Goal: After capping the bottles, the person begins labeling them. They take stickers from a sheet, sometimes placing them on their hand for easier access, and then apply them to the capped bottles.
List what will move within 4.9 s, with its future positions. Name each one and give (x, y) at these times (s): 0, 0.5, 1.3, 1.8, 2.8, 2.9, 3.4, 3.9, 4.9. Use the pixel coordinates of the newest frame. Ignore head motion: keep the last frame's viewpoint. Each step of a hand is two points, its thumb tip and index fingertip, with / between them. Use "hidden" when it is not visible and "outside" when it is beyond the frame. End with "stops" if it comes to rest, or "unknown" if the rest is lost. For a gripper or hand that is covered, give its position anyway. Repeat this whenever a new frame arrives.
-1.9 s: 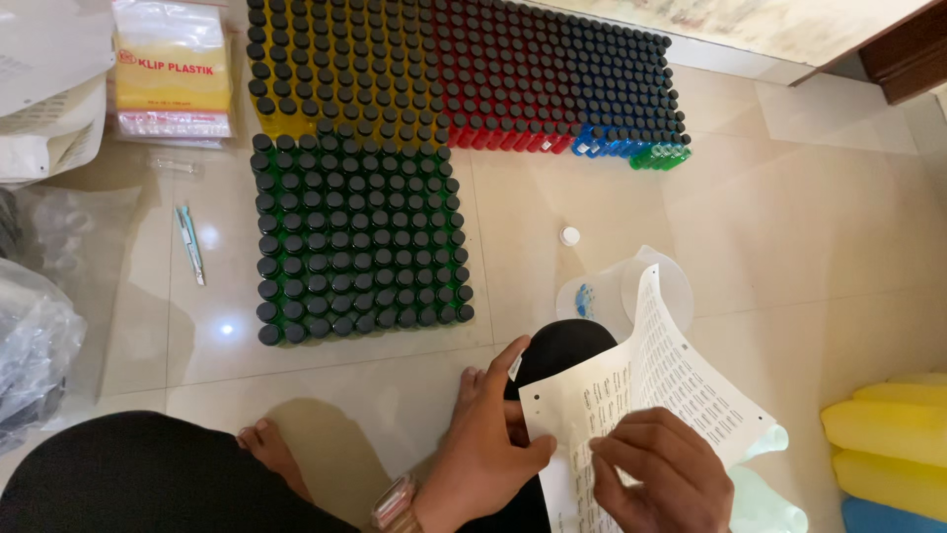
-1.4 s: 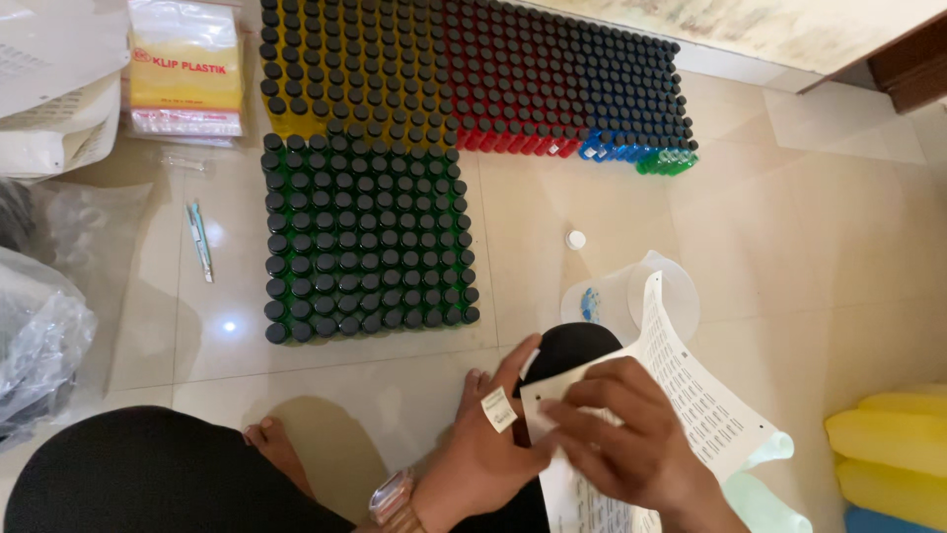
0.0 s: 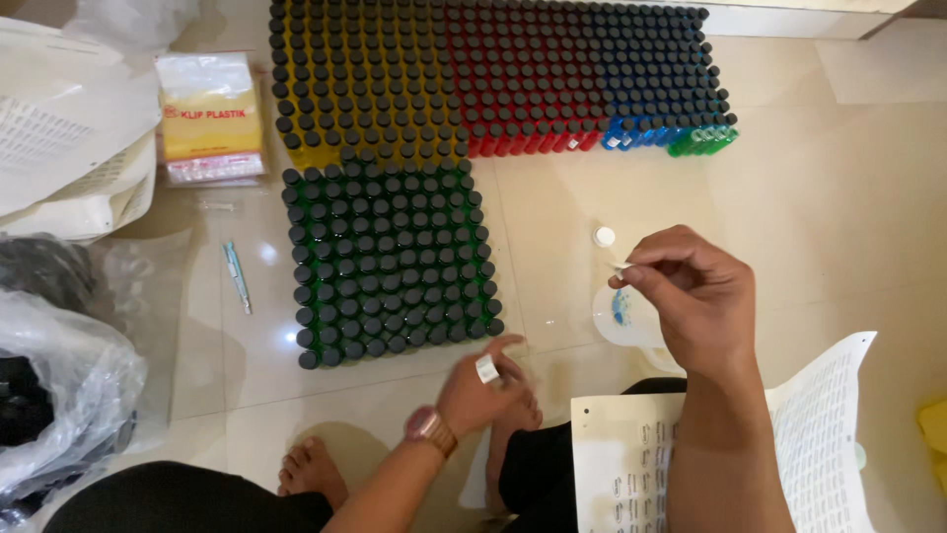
small green bottle with black cap: (494, 327) (500, 316) (512, 292) (384, 263) (349, 199) (341, 201) (313, 215) (335, 206) (362, 228)
small white label sticker: (620, 268) (673, 248) (581, 249) (447, 283) (415, 220) (416, 222) (389, 253) (393, 242) (393, 261)
small white label sticker: (487, 369) (506, 341) (451, 288) (235, 297) (243, 255) (228, 252) (223, 257) (223, 260) (259, 275)
left hand: (520, 386)/(526, 343) (502, 322)/(518, 310) (504, 311)/(489, 221) (367, 252)/(283, 179) (342, 212)/(286, 178) (317, 210)/(280, 175) (278, 218)/(275, 185) (306, 226)/(271, 176) (318, 236)/(314, 195)
right hand: (625, 271)/(633, 264) (671, 255)/(698, 250) (583, 252)/(595, 237) (464, 269)/(459, 265) (420, 213)/(418, 212) (424, 218)/(418, 213) (396, 251)/(397, 234) (402, 239)/(402, 228) (401, 257)/(421, 196)

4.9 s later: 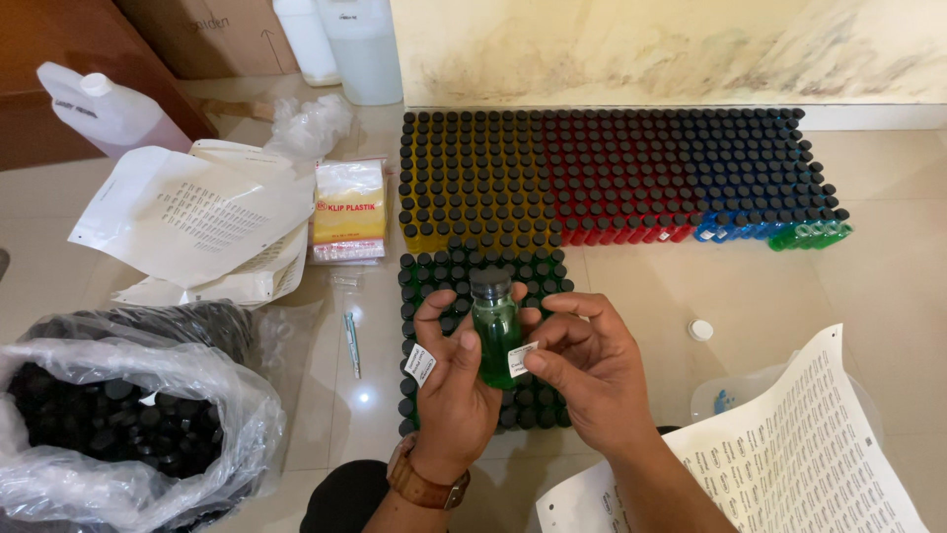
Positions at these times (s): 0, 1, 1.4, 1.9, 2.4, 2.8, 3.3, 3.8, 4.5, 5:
small green bottle with black cap: (497, 329) (504, 329) (505, 332) (508, 340) (494, 330) (507, 330) (511, 329) (480, 312) (511, 328) (512, 328)
small white label sticker: (522, 360) (524, 356) (523, 358) (517, 369) (503, 359) (518, 359) (521, 357) (528, 363) stops
small white label sticker: (419, 364) (428, 368) (432, 366) (436, 364) (432, 358) (439, 362) (446, 361) (419, 347) (444, 352) (446, 356)
left hand: (468, 336)/(463, 300) (476, 339)/(464, 304) (477, 339)/(465, 305) (479, 338)/(476, 304) (462, 331)/(469, 298) (478, 333)/(475, 300) (481, 327)/(484, 297) (451, 309)/(447, 294) (479, 322)/(484, 299) (484, 325)/(481, 302)
right hand: (530, 357)/(549, 305) (530, 359)/(564, 302) (528, 364)/(565, 313) (523, 380)/(562, 329) (508, 393)/(524, 328) (532, 361)/(536, 343) (532, 355)/(531, 355) (551, 362)/(548, 372) (531, 353)/(539, 345) (534, 354)/(541, 343)

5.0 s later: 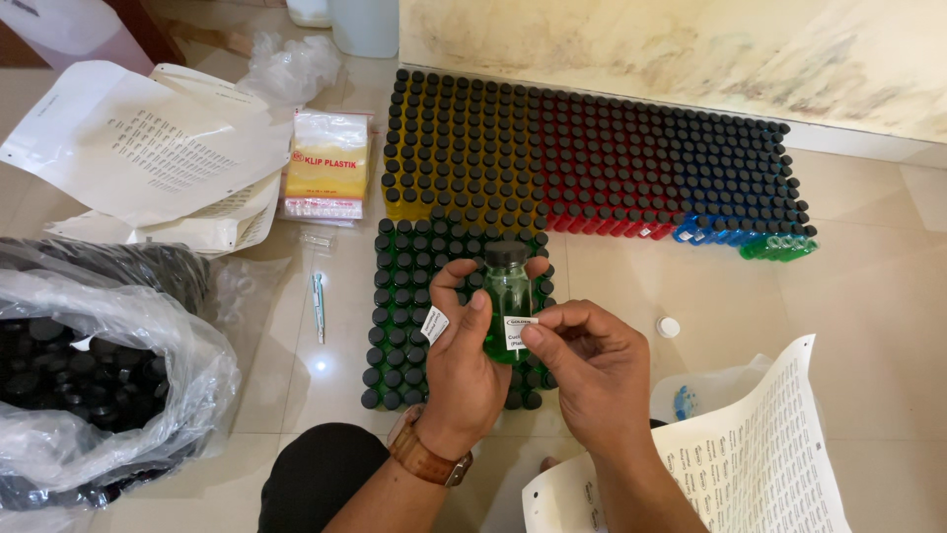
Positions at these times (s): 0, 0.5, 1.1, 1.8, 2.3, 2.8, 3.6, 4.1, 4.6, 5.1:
small green bottle with black cap: (507, 302) (508, 303) (511, 308) (510, 313) (524, 316) (592, 386) (554, 412) hidden hidden hidden
small white label sticker: (521, 333) (521, 330) (519, 336) (515, 339) (536, 343) (591, 415) hidden hidden hidden hidden
small white label sticker: (434, 324) (436, 325) (439, 330) (441, 329) (462, 339) (527, 381) (544, 420) (552, 424) stops
left hand: (479, 295)/(477, 271) (479, 297)/(476, 269) (478, 303)/(483, 277) (469, 309)/(487, 275) (521, 326)/(514, 274) (577, 422)/(583, 347) (546, 425)/(566, 390) (545, 399)/(564, 397) (552, 398)/(563, 400) (557, 397)/(567, 400)
right hand: (525, 331)/(534, 321) (526, 329)/(537, 322) (510, 341)/(540, 312) (542, 326)/(540, 310) (560, 313)/(556, 330) (614, 378)/(610, 331) (690, 449)/(685, 401) (672, 438)/(663, 391) (655, 436)/(651, 389) (654, 438)/(652, 389)

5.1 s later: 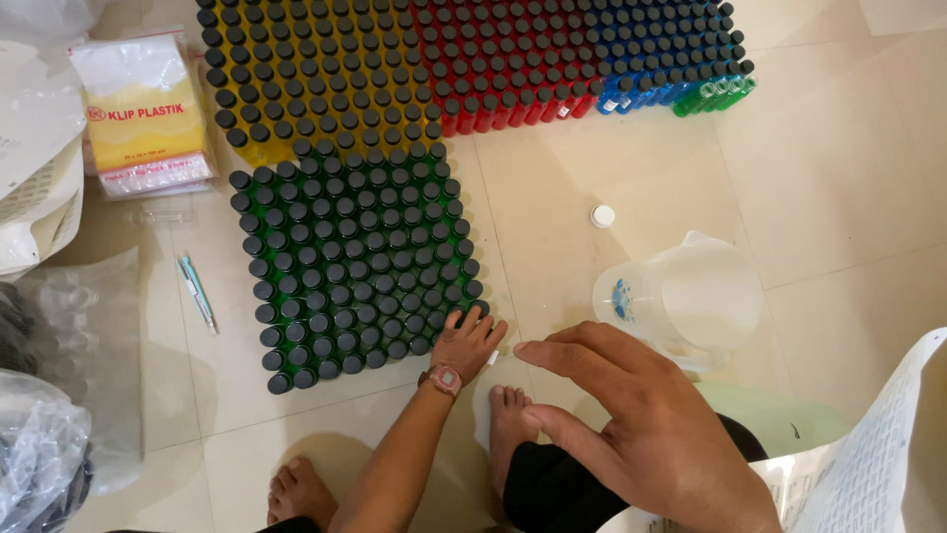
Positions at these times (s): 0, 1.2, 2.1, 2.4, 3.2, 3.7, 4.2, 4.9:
small green bottle with black cap: hidden hidden (341, 429) (262, 379) (219, 354) (235, 351) (249, 344) (259, 340)
small white label sticker: (493, 357) (455, 361) (293, 425) (350, 354) (280, 387) (281, 399) (276, 395) (283, 384)
left hand: (487, 327)/(498, 327) (463, 350)/(455, 321) (363, 441)/(362, 369) (211, 340)/(263, 276) (140, 330)/(233, 255) (151, 326)/(249, 237) (173, 319)/(259, 238) (186, 315)/(268, 236)
right hand: (525, 417)/(520, 352) (526, 402)/(515, 350) (287, 465)/(271, 464) (364, 349)/(382, 340) (298, 385)/(298, 366) (290, 396)/(283, 339) (283, 387)/(311, 272) (288, 383)/(317, 271)

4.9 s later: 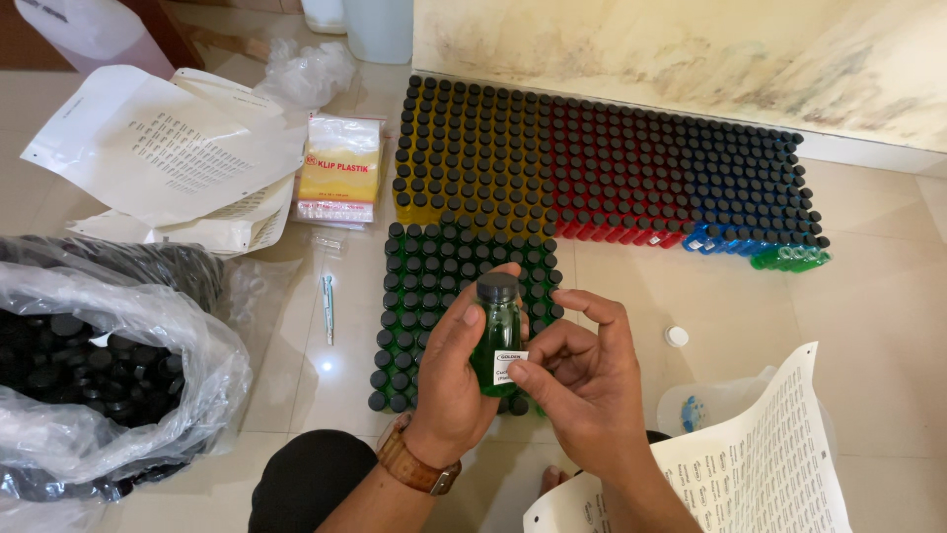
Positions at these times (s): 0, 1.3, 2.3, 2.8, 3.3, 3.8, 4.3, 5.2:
small green bottle with black cap: (499, 335) (493, 332) (497, 335) (499, 342) (502, 347) (509, 346) (529, 354) (550, 421)
small white label sticker: (511, 367) (512, 367) (511, 361) (507, 370) (506, 377) (516, 372) (537, 383) hidden
left hand: (475, 304)/(515, 272) (465, 299)/(505, 262) (469, 307)/(507, 265) (463, 314)/(514, 273) (464, 319)/(520, 279) (474, 317)/(530, 288) (504, 332)/(542, 297) (550, 435)/(556, 409)
right hand: (513, 368)/(555, 300) (521, 363)/(527, 357) (520, 362)/(528, 353) (498, 378)/(536, 329) (528, 362)/(532, 339) (520, 379)/(534, 335) (519, 405)/(547, 352) (672, 407)/(711, 358)

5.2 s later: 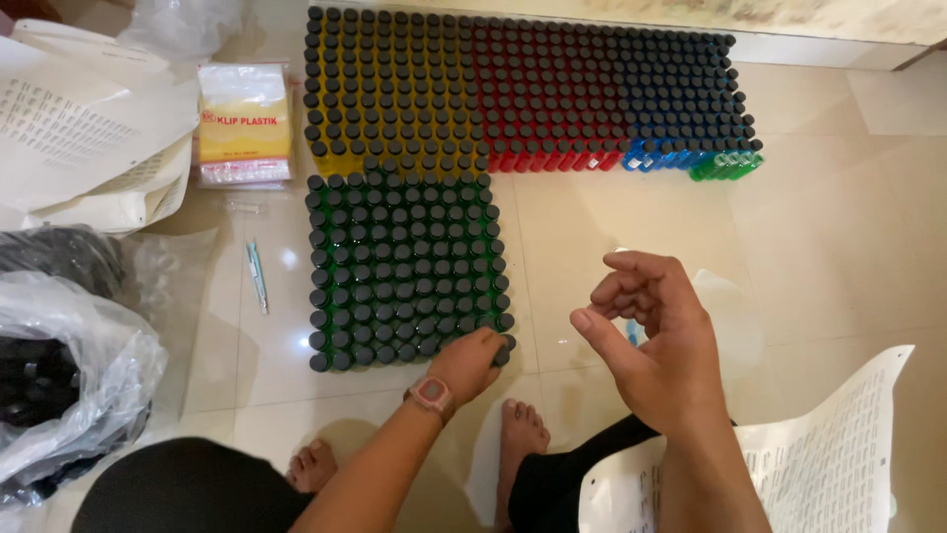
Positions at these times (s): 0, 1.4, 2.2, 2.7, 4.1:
white sticker sheet: (769, 466) (769, 466) (639, 408) (653, 415) (643, 427)
left hand: (497, 368)/(502, 343) (444, 323)/(493, 341) (543, 467)/(551, 451) (570, 491)/(585, 470) (573, 512)/(587, 503)
right hand: (579, 316)/(614, 261) (559, 271)/(564, 249) (574, 495)/(592, 476) (586, 489)/(592, 495) (580, 506)/(594, 498)

